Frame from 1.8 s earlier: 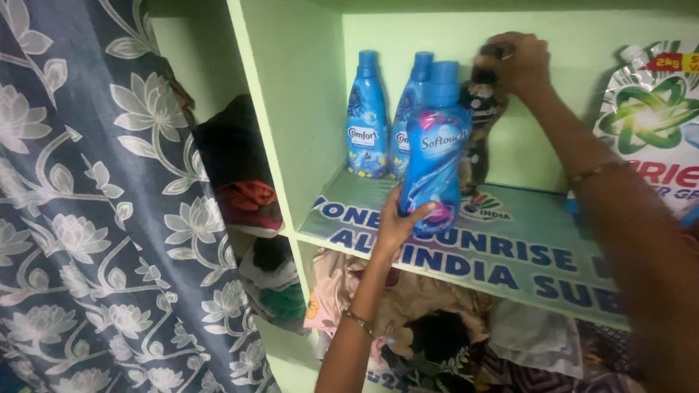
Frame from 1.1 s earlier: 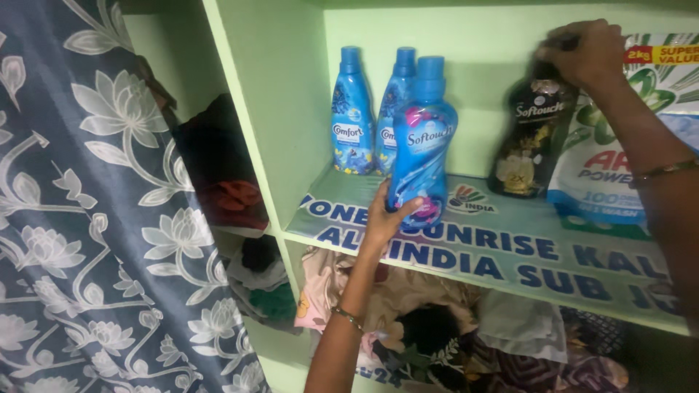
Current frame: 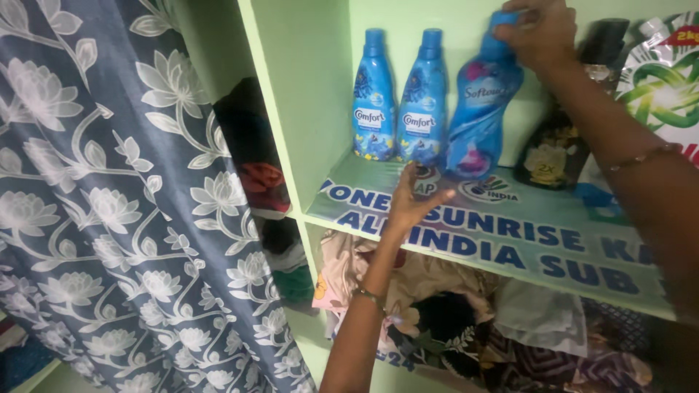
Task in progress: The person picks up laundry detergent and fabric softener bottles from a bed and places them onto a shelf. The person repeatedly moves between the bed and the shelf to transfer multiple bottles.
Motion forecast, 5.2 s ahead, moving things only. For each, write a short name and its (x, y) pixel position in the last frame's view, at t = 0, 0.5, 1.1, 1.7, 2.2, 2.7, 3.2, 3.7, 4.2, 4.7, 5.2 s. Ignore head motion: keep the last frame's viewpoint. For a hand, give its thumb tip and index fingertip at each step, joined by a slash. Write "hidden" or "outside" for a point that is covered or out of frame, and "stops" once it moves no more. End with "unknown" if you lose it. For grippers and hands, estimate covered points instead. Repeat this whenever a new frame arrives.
left hand: (452, 193)/(413, 160) (451, 196)/(412, 165) (453, 197)/(414, 164) (452, 197)/(413, 164) (449, 196)/(413, 165) (446, 193)/(429, 172) (646, 312)/(648, 248) outside unknown
right hand: (498, 35)/(508, 13) (489, 36)/(498, 16) (489, 36)/(506, 19) (467, 26)/(481, 0) (427, 42)/(436, 13) (537, 210)/(550, 167) outside unknown

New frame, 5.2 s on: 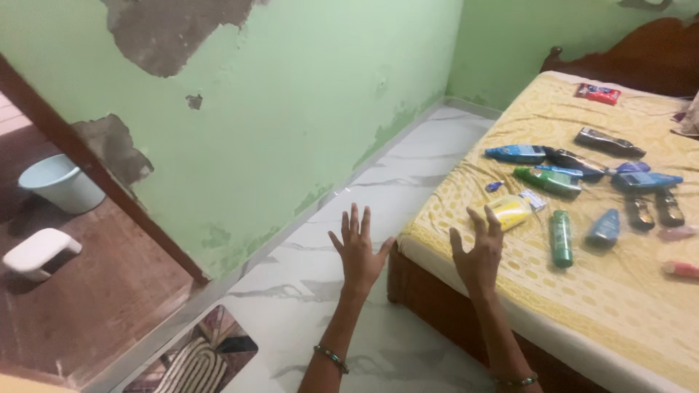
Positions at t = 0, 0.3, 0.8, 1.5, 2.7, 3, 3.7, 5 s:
left hand: (393, 238)/(365, 207) (376, 205)/(354, 177) (366, 131)/(350, 109) (389, 84)/(383, 64) (486, 44)/(489, 28) (506, 38)/(514, 22) (565, 53)/(584, 37) (601, 105)/(623, 99)
right hand: (453, 231)/(470, 210) (425, 196)/(440, 178) (410, 121)/(422, 107) (427, 83)/(440, 73) (508, 56)/(523, 48) (526, 54)/(540, 48) (577, 76)/(593, 74) (599, 137)/(611, 150)

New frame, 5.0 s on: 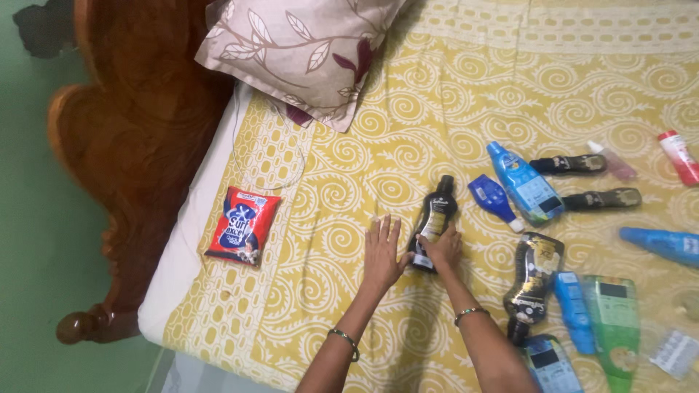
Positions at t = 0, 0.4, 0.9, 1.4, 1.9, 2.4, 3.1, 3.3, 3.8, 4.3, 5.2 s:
black Softouch bottle: (434, 223) (434, 224) (431, 244) (432, 239) (466, 238) (490, 280) (506, 286) (515, 287) (530, 289) (537, 274) (683, 355)
left hand: (412, 255)/(397, 219) (398, 247)/(386, 211) (405, 253)/(390, 218) (436, 263)/(409, 225) (511, 261)/(436, 216) (506, 288)/(498, 235) (511, 310)/(531, 253) (519, 311)/(538, 256) (547, 301)/(563, 250) (521, 255)/(534, 212) outside
right hand: (418, 237)/(454, 222) (413, 234)/(458, 223) (415, 248)/(444, 253) (431, 253)/(452, 243) (462, 290)/(498, 271) (507, 334)/(535, 311) (513, 360)/(543, 301) (507, 366)/(534, 303) (515, 366)/(534, 306) (516, 352)/(536, 300) outside/(647, 376)

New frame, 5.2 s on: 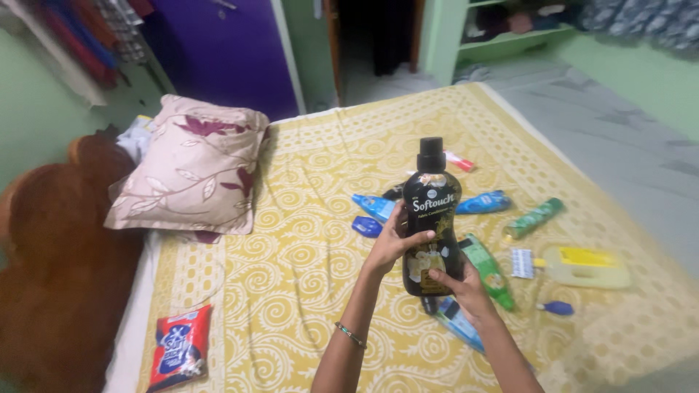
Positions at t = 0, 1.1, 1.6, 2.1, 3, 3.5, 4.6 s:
black Softouch bottle: (431, 222) outside outside outside outside outside outside
left hand: (432, 235)/(417, 197) outside outside outside outside outside outside
right hand: (434, 273)/(440, 248) outside outside outside outside outside outside

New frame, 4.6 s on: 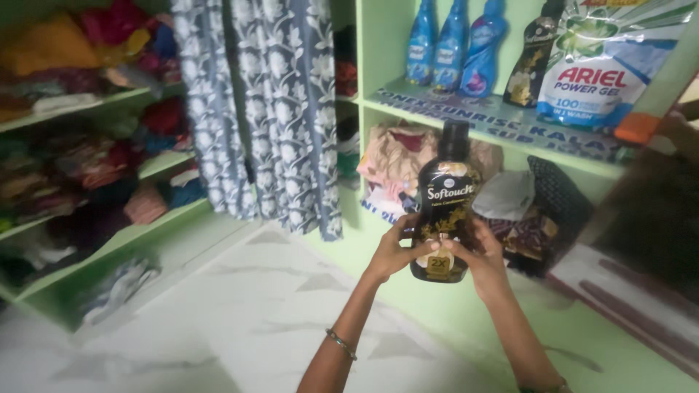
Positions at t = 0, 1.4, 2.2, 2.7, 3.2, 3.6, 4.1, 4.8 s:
black Softouch bottle: (446, 207) (490, 63) (501, 72) stops
Ariel detergent pouch: (606, 63) (606, 63) (606, 63) (606, 63) (606, 63) (606, 63) (630, 68) (648, 61)
orange plastic box: (638, 128) (638, 128) (601, 97) (582, 79) (581, 55) (569, 46) (504, 8) (504, 8)
left hand: (435, 245)/(419, 216) (478, 92)/(476, 81) (477, 99)/(477, 83) stops
right hand: (447, 243)/(459, 216) (581, 98)/(595, 84) (632, 131)/(648, 126) (649, 119)/(670, 109) (688, 94)/outside (677, 113)/outside (675, 76)/(678, 77) outside

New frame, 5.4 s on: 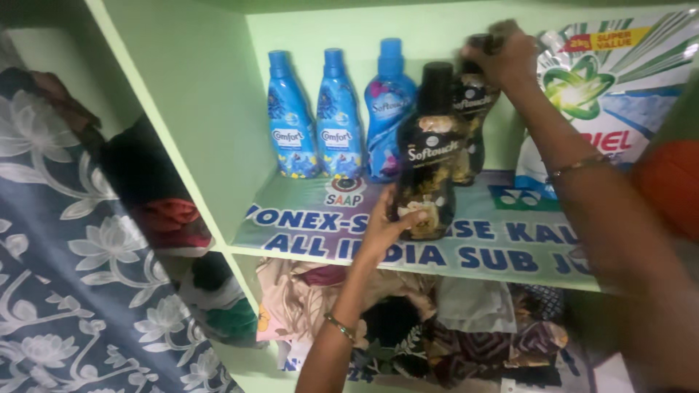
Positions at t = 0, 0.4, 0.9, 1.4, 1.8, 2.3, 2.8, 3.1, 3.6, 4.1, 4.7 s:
black Softouch bottle: (472, 111) (481, 111) (504, 114) (505, 120) stops
black Softouch bottle: (429, 156) (431, 156) (431, 155) (431, 157) (440, 128) (450, 111) (448, 114) stops
left hand: (423, 214)/(399, 183) (423, 214)/(405, 184) (425, 213)/(409, 184) (425, 213)/(412, 185) (424, 210)/(390, 183) (429, 217)/(408, 182) (428, 219)/(409, 183) (432, 221)/(410, 186) (434, 221)/(414, 195) (406, 287)/(369, 251) outside
right hand: (463, 52)/(495, 30) (486, 47)/(515, 36) (505, 47)/(526, 38) (462, 51)/(457, 39) (454, 60)/(454, 37) (453, 49)/(458, 29) (452, 53)/(452, 34) (456, 51)/(469, 24) (502, 212)/(514, 184) (524, 291)/(554, 262) outside

